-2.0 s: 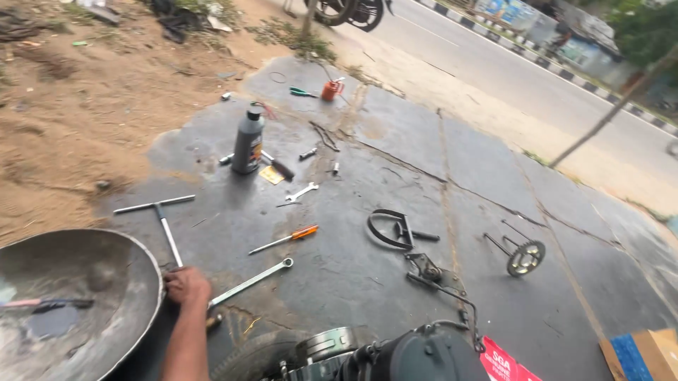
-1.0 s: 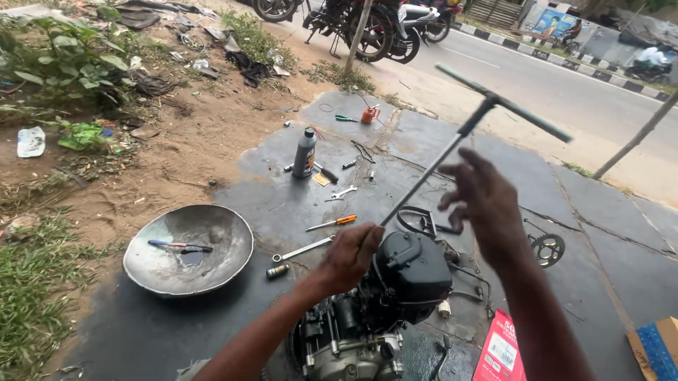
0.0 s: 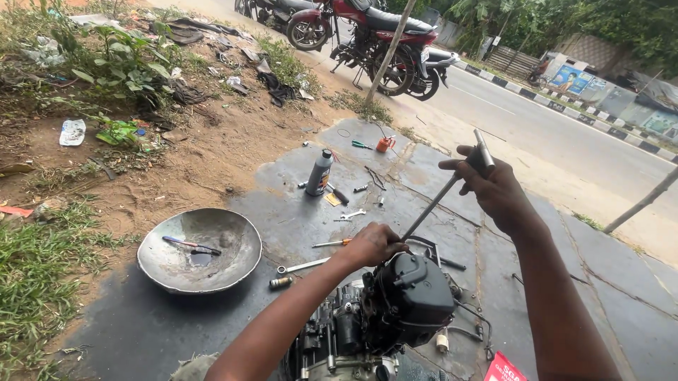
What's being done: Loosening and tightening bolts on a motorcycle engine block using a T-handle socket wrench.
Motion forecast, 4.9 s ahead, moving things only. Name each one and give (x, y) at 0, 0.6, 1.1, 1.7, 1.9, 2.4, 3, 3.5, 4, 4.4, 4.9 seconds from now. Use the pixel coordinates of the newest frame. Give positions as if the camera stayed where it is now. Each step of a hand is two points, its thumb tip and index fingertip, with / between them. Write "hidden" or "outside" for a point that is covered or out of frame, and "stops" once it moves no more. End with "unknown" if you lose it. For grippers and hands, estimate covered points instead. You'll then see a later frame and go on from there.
T-handle socket wrench: (450, 183) (448, 193) (423, 189) (426, 187) (424, 187) (426, 188) (418, 166) (412, 182) (410, 196) (452, 127) (435, 199)
left hand: (407, 248)/(401, 245) (347, 260)/(344, 262) (278, 321)/(272, 321) (279, 326)/(272, 323) (279, 327)/(271, 323) (281, 328)/(274, 323) (412, 204)/(409, 179) (455, 94)/(462, 104) (473, 131)/(464, 131) (458, 94)/(466, 118) (517, 144)/(514, 147)
right hand: (462, 164)/(456, 152) (456, 165)/(459, 163) (425, 176)/(429, 171) (417, 176)/(420, 174) (413, 178)/(411, 176) (410, 178)/(411, 179) (408, 167)/(408, 180) (380, 212)/(388, 207) (383, 218)/(382, 224) (385, 225)/(380, 224) (383, 226)/(376, 232)

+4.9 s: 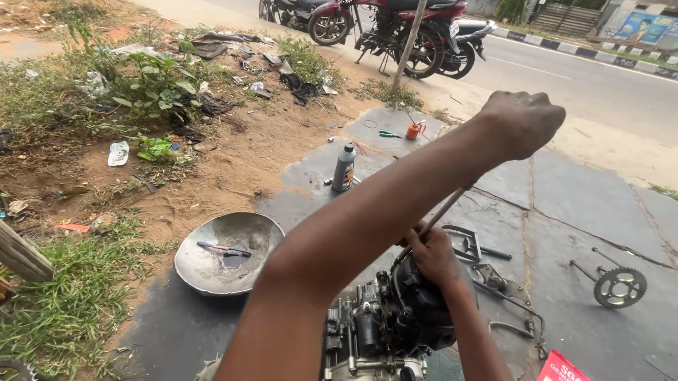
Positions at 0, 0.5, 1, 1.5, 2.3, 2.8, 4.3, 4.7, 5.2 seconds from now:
T-handle socket wrench: (458, 196) (499, 144) (500, 141) (460, 195) (457, 133) (463, 187) (472, 129) (447, 200) (500, 149)
left hand: (545, 125)/(543, 129) (523, 103)/(513, 122) (535, 158)/(518, 152) (517, 150)/(507, 156) (520, 153)/(519, 143) (525, 123)/(514, 136) (460, 92)/(455, 109) (517, 127)/(507, 132) (543, 150)/(515, 163)
right hand: (406, 229)/(400, 236) (403, 235)/(406, 222) (406, 228)/(402, 228) (411, 229)/(403, 228) (405, 230)/(401, 239) (409, 228)/(410, 225) (398, 244)/(402, 236) (405, 229)/(400, 239) (398, 244)/(404, 235)

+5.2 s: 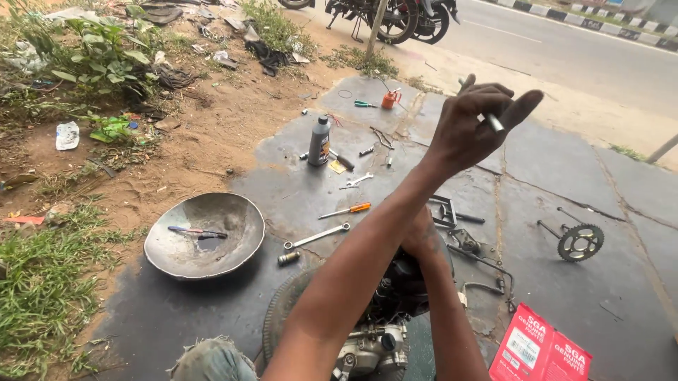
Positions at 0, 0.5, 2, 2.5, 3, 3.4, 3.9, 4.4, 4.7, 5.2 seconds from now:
T-handle socket wrench: (485, 111) (430, 95) (443, 190) (494, 123) (428, 200) (440, 183) (431, 195) (442, 203) (429, 221) (445, 207)
left hand: (529, 108)/(501, 124) (404, 50)/(414, 75) (503, 118)/(510, 100) (525, 130)/(505, 126) (505, 129)/(496, 132) (476, 81)/(484, 106) (537, 140)/(516, 143) (532, 134)/(518, 142) (539, 141)/(534, 142) (558, 144)/(539, 159)
right hand: (385, 213)/(391, 204) (394, 207)/(392, 204) (406, 238)/(399, 238) (416, 249)/(407, 249) (402, 251)/(395, 247) (404, 242)/(399, 242) (396, 246)/(392, 244) (401, 255)/(397, 252) stops

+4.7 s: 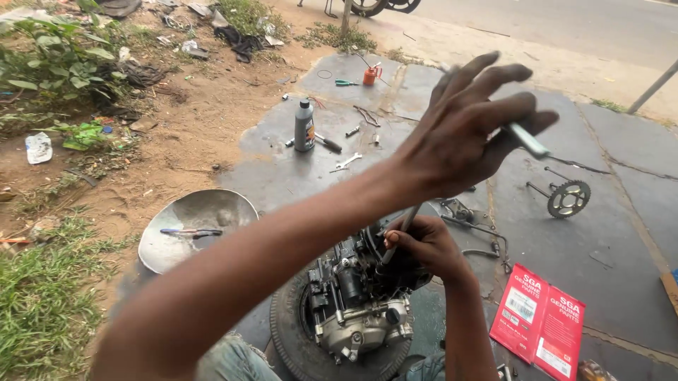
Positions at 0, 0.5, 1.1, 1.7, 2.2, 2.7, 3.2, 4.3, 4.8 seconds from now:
T-handle socket wrench: (416, 206) (432, 190) (464, 205) (462, 230) (425, 216) (462, 211) (459, 217) (459, 234) (420, 217)
left hand: (522, 116)/(518, 117) (542, 117)/(523, 134) (519, 94)/(534, 128) (410, 291)/(402, 278) (406, 279)/(399, 272) (402, 279)/(394, 268) (299, 303)/(294, 303) (302, 308)/(299, 313) (299, 308)/(295, 313)
right hand: (392, 238)/(388, 237) (390, 242)/(387, 241) (579, 174)/(548, 117) (497, 143)/(509, 163) (432, 124)/(439, 112) (506, 134)/(507, 145) (499, 127)/(527, 128) (521, 130)/(538, 156) (511, 103)/(501, 84)

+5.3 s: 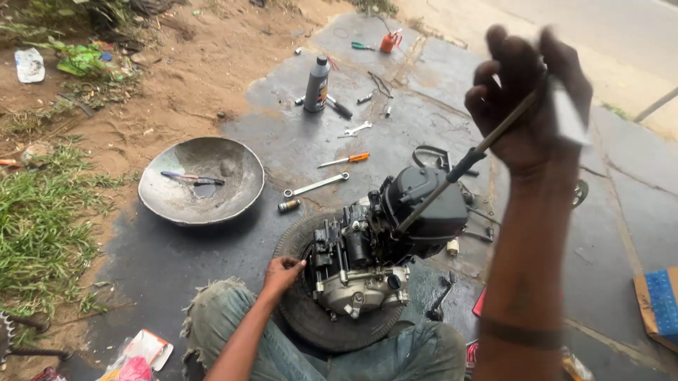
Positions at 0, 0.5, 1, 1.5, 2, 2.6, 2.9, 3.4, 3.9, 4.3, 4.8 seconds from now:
T-handle socket wrench: (465, 178) (472, 183) (450, 158) (454, 171) (478, 146) (465, 159) (454, 166) (466, 163) (479, 161) (469, 170) (453, 167)
left hand: (305, 259)/(299, 263) (304, 262)/(298, 265) (301, 258)/(295, 262) (305, 257)/(298, 258) (304, 254)/(297, 254) (306, 257)/(300, 257) (304, 256)/(298, 256) (308, 255)/(301, 256) (306, 254)/(299, 254) (566, 204)/(530, 137) (592, 111)/(557, 31)

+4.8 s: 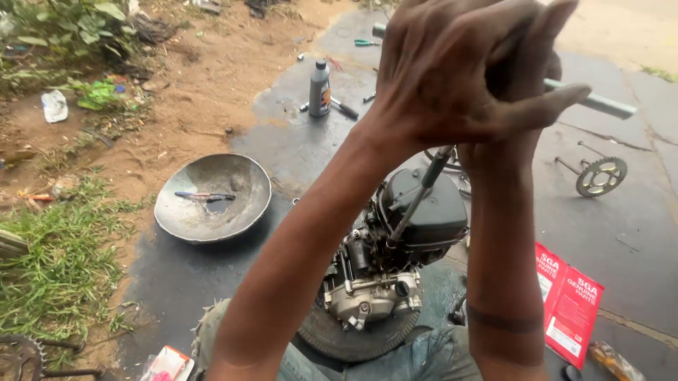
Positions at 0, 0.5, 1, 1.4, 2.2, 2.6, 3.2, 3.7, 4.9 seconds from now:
T-handle socket wrench: (434, 171) (567, 126) (514, 137) (532, 133) (541, 155) (518, 138) (517, 157) (521, 169) (496, 138)
left hand: (562, 108)/(516, 26) (506, 192)/(501, 168) (476, 200)/(471, 188) (465, 208)/(476, 185) (468, 209)/(475, 196) (459, 214)/(468, 198) (458, 219)/(468, 206) (460, 220)/(467, 207) (458, 214)/(463, 192)
right hand: (484, 69)/(558, 17) outside outside/(567, 29) (552, 2)/(535, 30) (602, 38)/(629, 66) outside/(588, 0) (545, 47)/(536, 57) (554, 62)/(579, 72) (558, 16)/outside

